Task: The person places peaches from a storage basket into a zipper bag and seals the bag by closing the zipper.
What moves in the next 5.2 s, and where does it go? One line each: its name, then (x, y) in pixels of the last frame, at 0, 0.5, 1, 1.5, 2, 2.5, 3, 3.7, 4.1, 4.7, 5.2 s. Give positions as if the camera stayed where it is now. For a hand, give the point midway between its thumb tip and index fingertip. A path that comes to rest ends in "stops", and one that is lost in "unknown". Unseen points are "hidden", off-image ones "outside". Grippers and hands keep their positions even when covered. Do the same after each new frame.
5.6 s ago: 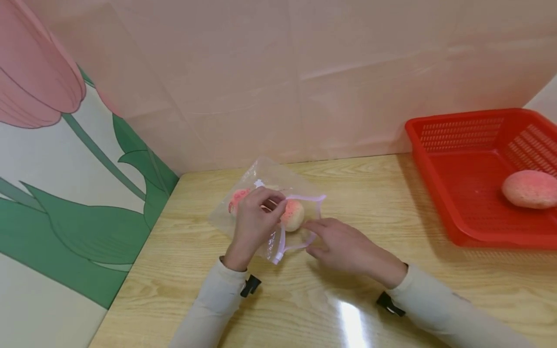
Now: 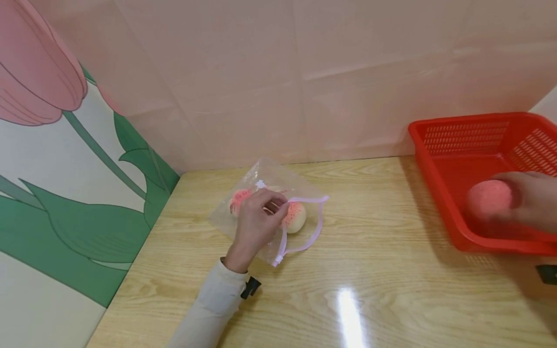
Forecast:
pink and cream peach: (490, 200) (485, 183) (475, 182) (473, 182) (469, 182) (466, 181) (459, 183) (436, 192) (420, 200) (402, 210) (381, 215)
right hand: (499, 201) (492, 181) (481, 182) (484, 186) (481, 185) (475, 186) (468, 186) (444, 198) (427, 205) (412, 213) (391, 218)

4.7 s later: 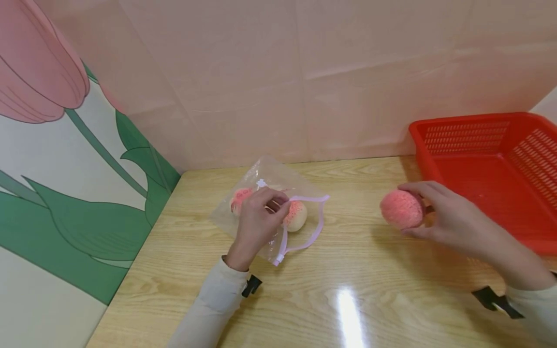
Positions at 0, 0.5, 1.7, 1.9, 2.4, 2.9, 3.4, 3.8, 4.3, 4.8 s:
pink and cream peach: (402, 209) (381, 214) (321, 228) (318, 228) (315, 229) (315, 228) (311, 229) (311, 228) (307, 224) (301, 217)
right hand: (412, 212) (392, 217) (332, 230) (329, 231) (325, 231) (326, 226) (326, 232) (330, 232) (327, 235) (319, 240)

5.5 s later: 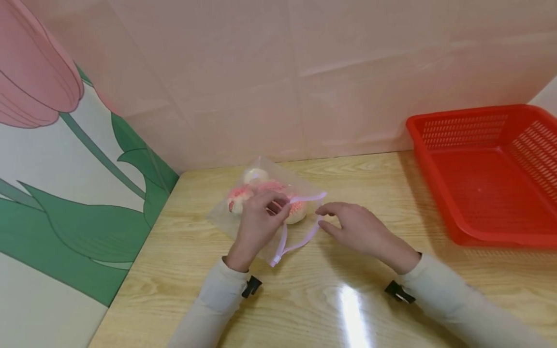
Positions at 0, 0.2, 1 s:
right hand: (329, 219) (340, 201) unknown

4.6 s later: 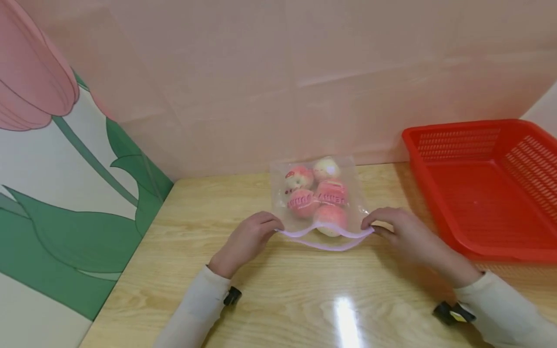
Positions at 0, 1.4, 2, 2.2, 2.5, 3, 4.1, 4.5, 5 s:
left hand: (291, 231) (281, 218) (280, 233) (276, 235) (278, 238) (278, 237) (276, 237) (284, 239) (288, 241)
right hand: (376, 233) (377, 233) (379, 229) (364, 232) (314, 242) (280, 240) (291, 241) stops

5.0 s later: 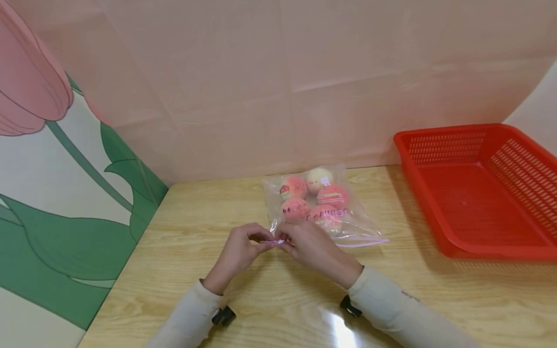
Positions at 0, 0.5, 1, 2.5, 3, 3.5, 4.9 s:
right hand: (288, 244) (289, 245) (297, 245) (309, 242) (311, 242) (311, 241) (321, 240)

